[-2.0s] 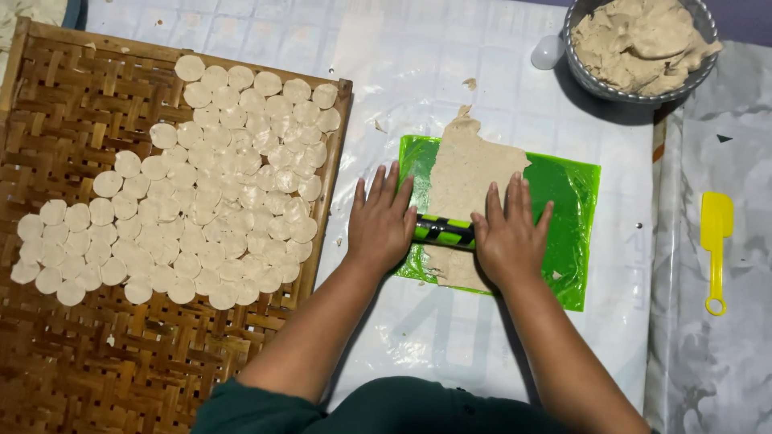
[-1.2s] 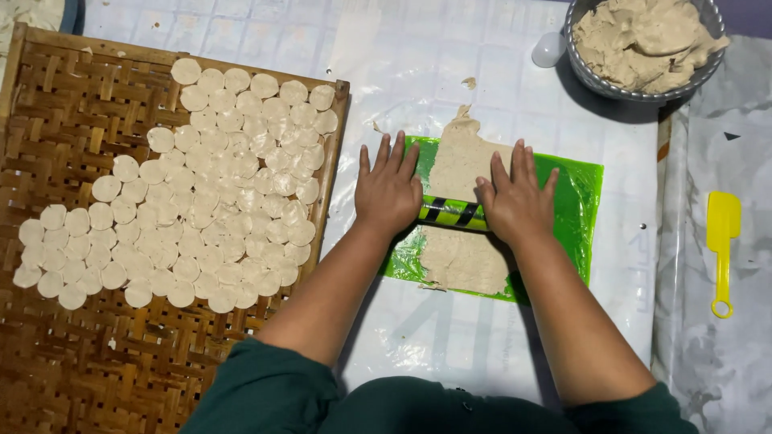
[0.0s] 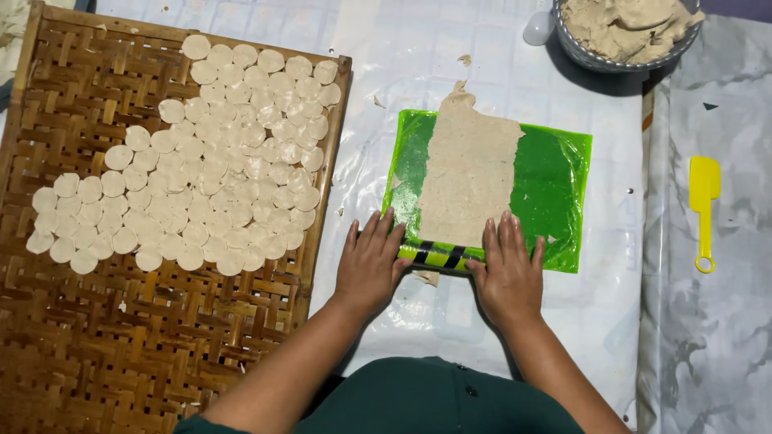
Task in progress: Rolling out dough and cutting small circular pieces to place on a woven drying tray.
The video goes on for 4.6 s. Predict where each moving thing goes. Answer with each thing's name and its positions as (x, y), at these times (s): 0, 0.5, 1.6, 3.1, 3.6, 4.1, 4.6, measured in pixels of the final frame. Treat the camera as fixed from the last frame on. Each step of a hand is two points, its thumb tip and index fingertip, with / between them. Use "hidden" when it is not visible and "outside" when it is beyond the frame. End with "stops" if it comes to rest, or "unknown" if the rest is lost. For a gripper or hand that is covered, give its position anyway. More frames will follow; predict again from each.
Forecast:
green and black striped rolling pin: (439, 256) (460, 225) (466, 198) (466, 167) (472, 112) (474, 91) (522, 97)
left hand: (408, 257)/(399, 221) (411, 217)/(424, 196) (414, 208)/(426, 176) (433, 194)/(418, 154) (447, 80)/(435, 52) (447, 44)/(430, 18) (434, 209)/(438, 175)
right hand: (472, 258)/(492, 220) (499, 247)/(502, 209) (506, 228)/(512, 197) (480, 215)/(511, 174) (495, 104)/(515, 83) (502, 71)/(521, 82) (532, 152)/(553, 130)

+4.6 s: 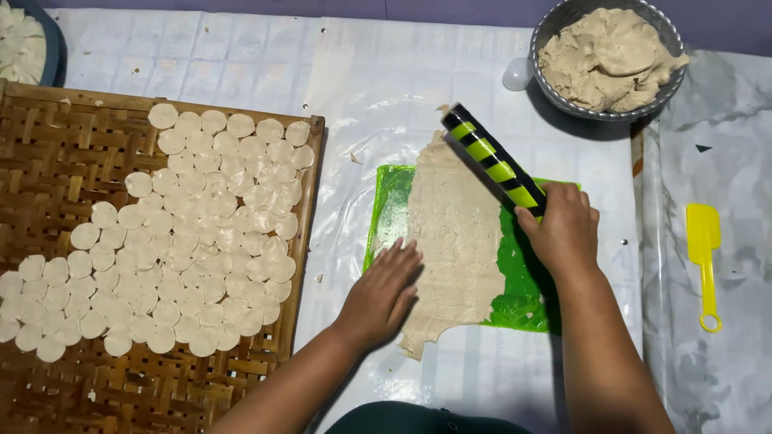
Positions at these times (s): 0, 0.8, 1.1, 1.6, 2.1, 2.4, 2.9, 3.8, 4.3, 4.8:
green and black striped rolling pin: (499, 164) (535, 223) stops
yellow plastic spatula: (704, 262) (727, 266) (477, 338) (460, 349) (553, 371) (558, 367) (548, 334) (457, 150) (500, 151) (560, 186)
trimmed dough scrap: hidden hidden hidden (418, 345) (423, 349) (405, 330) (398, 262) (406, 266) stops
left hand: (413, 287)/(415, 250) (413, 376)/(415, 352) (414, 379)/(416, 353) (414, 384)/(413, 354) (412, 374)/(416, 360) (398, 337)/(396, 323) (386, 266)/(379, 253) (398, 212)/(389, 193) (435, 142)/(429, 116) (429, 131)/(430, 122)
right hand: (515, 214)/(536, 191) (702, 299)/(715, 294) (501, 341)/(497, 329) (491, 341)/(476, 331) (587, 376)/(577, 362) (579, 372)/(579, 357) (564, 340)/(564, 322) (472, 154)/(468, 154) (526, 165)/(526, 168) (576, 209)/(582, 202)

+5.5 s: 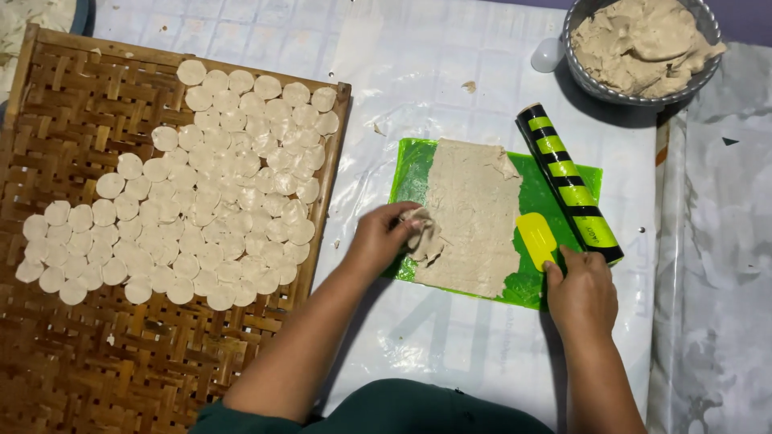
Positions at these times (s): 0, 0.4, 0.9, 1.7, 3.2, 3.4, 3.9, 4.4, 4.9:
green and black striped rolling pin: (569, 184) (566, 188) (450, 250) (438, 213) (434, 194) (436, 200) (441, 158) (440, 178) (441, 158)
left hand: (418, 222)/(418, 206) (445, 262)/(429, 219) (397, 241)/(391, 201) (395, 178)/(385, 148) (402, 163)/(397, 129) (400, 207)/(397, 179) (410, 124)/(401, 103) (403, 179)/(396, 145) (415, 125)/(406, 100)
right hand: (549, 265)/(562, 252) (570, 232)/(598, 204) (484, 284)/(491, 245) (460, 180)/(472, 149) (472, 190)/(488, 161) (448, 236)/(474, 195) (443, 164)/(470, 122) (467, 202)/(467, 169) (465, 138)/(475, 116)

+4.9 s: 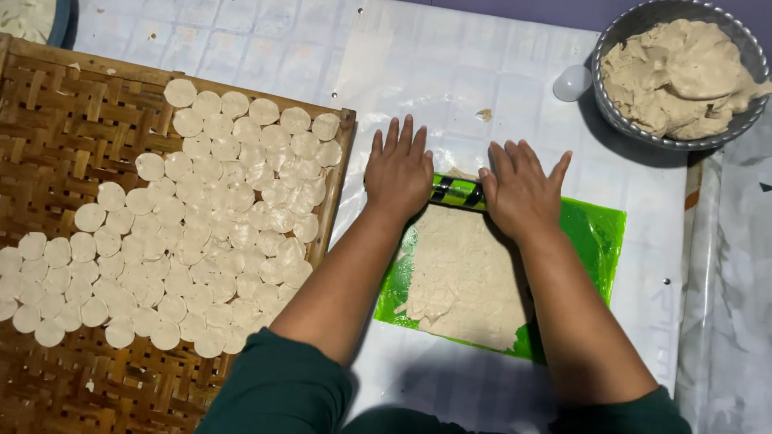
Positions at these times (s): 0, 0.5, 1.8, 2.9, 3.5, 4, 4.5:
green and black striped rolling pin: (457, 192) (458, 174) (433, 338) (456, 317) (441, 394) (613, 262) (603, 286)
left hand: (429, 155)/(420, 126) (422, 101)/(411, 69) (395, 328)/(390, 286) (429, 276)/(419, 237) (400, 389)/(401, 355) (432, 382)/(436, 342) (430, 344)/(443, 325)
right hand: (485, 172)/(496, 147) (488, 198)/(494, 169) (462, 350)/(492, 310) (493, 292)/(505, 259) (477, 415)/(488, 383) (618, 308)/(657, 288) (567, 336)/(582, 327)

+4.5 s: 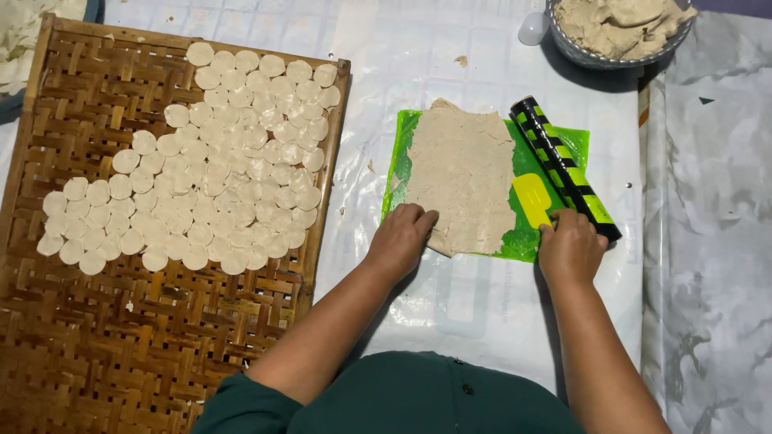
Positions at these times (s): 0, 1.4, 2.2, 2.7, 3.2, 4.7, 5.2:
green and black striped rolling pin: (564, 171) (564, 171) (564, 171) (564, 171) (564, 171) (549, 151) (436, 185)
yellow plastic spatula: (542, 218) (527, 266) (534, 256) (491, 118) (478, 94) (588, 149) (588, 149)
trimmed dough scrap: hidden (428, 254) (406, 182) (399, 184) stops
left hand: (423, 232)/(434, 216) (412, 266)/(417, 253) (397, 197)/(393, 190) (396, 198)/(376, 192) (395, 168)/(387, 160) (397, 174)/(395, 167) (352, 159)/(348, 134)
right hand: (544, 228)/(556, 217) (522, 270)/(527, 263) (535, 261)/(538, 252) (499, 120)/(496, 119) (476, 96)/(474, 95) (560, 178)/(575, 170) (467, 220)/(468, 180)

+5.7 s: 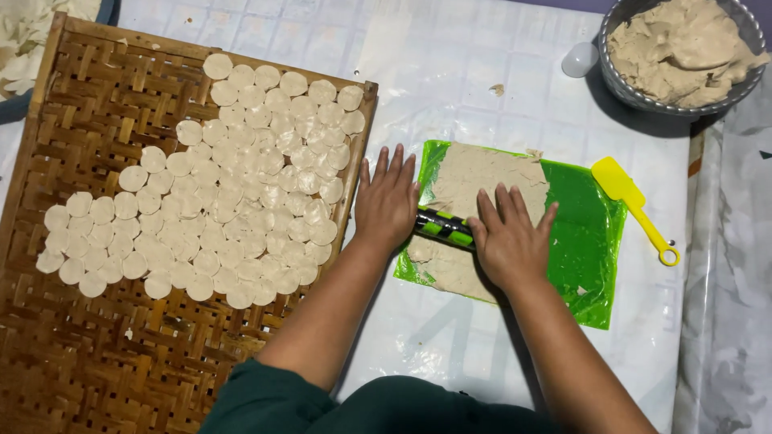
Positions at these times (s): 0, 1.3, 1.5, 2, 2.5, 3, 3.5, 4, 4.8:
green and black striped rolling pin: (446, 229) (460, 173) (463, 167) (477, 188) (467, 142) (457, 206) (449, 241) (459, 264) (440, 316)
left hand: (416, 184)/(410, 156) (432, 141)/(423, 120) (433, 131)/(421, 109) (425, 186)/(412, 150) (435, 104)/(423, 83) (404, 125)/(383, 91) (415, 204)/(416, 170) (422, 199)/(415, 161) (401, 315)/(403, 281)
right hand: (473, 221)/(483, 193) (491, 159)/(495, 137) (487, 144)/(496, 117) (465, 210)/(491, 170) (470, 146)/(490, 108) (481, 236)/(485, 202) (478, 231)/(492, 202) (499, 218)/(516, 191) (477, 340)/(476, 298)

